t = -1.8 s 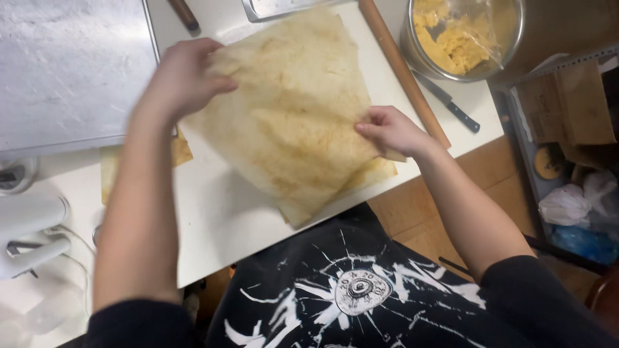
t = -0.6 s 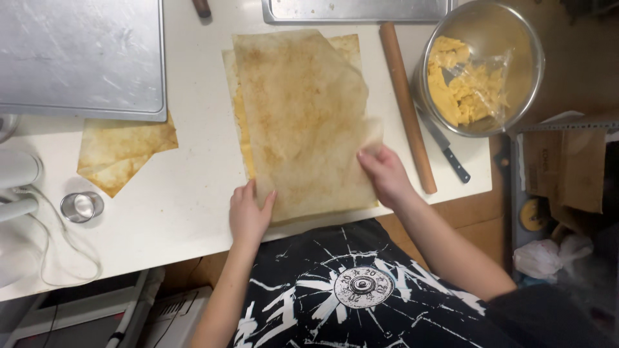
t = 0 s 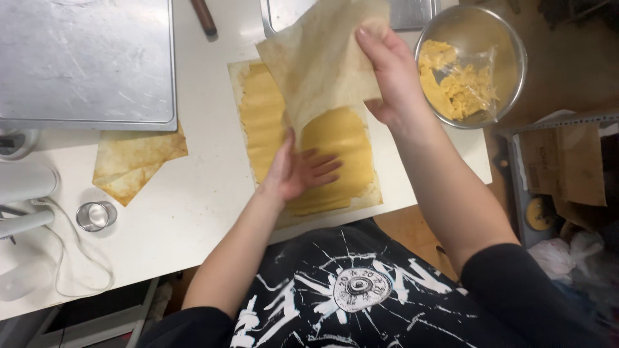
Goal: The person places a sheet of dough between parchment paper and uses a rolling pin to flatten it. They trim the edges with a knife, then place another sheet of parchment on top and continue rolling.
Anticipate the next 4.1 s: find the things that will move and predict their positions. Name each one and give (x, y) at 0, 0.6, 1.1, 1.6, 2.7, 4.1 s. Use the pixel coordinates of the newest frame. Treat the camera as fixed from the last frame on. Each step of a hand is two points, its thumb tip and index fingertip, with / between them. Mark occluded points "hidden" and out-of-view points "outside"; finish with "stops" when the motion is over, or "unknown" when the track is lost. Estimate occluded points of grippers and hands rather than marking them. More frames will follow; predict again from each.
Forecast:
large stained parchment sheet: (319, 56) (299, 49) (296, 111) (296, 133) (300, 127) (306, 112)
left hand: (292, 121)/(309, 124) (194, 53)/(200, 80) (255, 172)/(253, 188) (259, 194)/(256, 211) (256, 168)/(252, 171) (250, 107)/(247, 112)
right hand: (371, 28)/(363, 26) (397, 49)/(399, 35) (363, 147)/(362, 148) (363, 167)/(364, 170) (359, 144)/(361, 148) (366, 40)/(369, 43)

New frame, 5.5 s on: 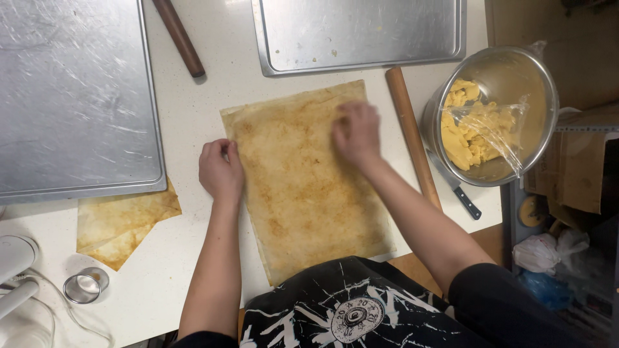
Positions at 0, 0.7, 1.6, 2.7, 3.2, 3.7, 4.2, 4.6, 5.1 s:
light wooden rolling pin: (414, 147) (414, 147) (414, 147) (414, 147) (414, 147) (414, 147) (397, 141) (300, 166) (293, 151)
left hand: (232, 144)/(230, 147) (238, 162)/(231, 163) (266, 247)/(259, 255) (268, 254)/(263, 262) (274, 250)/(262, 247) (332, 209)/(321, 179) (319, 273)/(312, 241) (261, 168)/(243, 146) (261, 144)/(234, 109)
right hand: (338, 124)/(341, 109) (332, 182)/(339, 155) (382, 221)/(386, 222) (385, 223)/(389, 224) (388, 226)/(394, 217) (346, 226)/(352, 193) (405, 200)/(419, 186) (354, 175)/(347, 160) (308, 120)/(320, 82)

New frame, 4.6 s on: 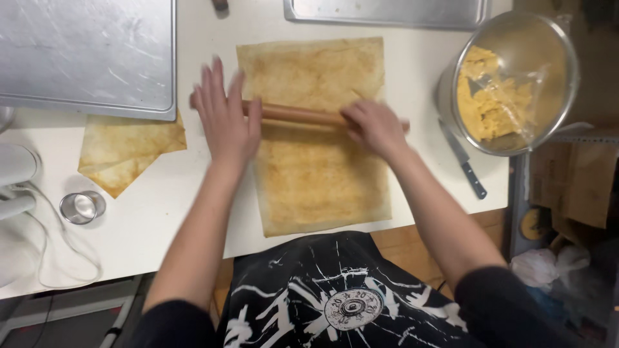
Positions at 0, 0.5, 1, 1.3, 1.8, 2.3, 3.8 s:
light wooden rolling pin: (300, 114) (289, 86) (288, 91) (291, 119) (288, 128) (288, 135) (309, 200)
left hand: (259, 104)/(242, 78) (263, 84)/(239, 42) (268, 89)/(228, 51) (276, 154)/(241, 123) (273, 152)/(237, 120) (278, 172)/(245, 136) (297, 176)/(300, 144)
right hand: (353, 132)/(348, 115) (314, 65)/(332, 26) (314, 63)/(339, 21) (319, 142)/(336, 101) (320, 158)/(343, 114) (320, 161)/(346, 121) (335, 202)/(342, 178)

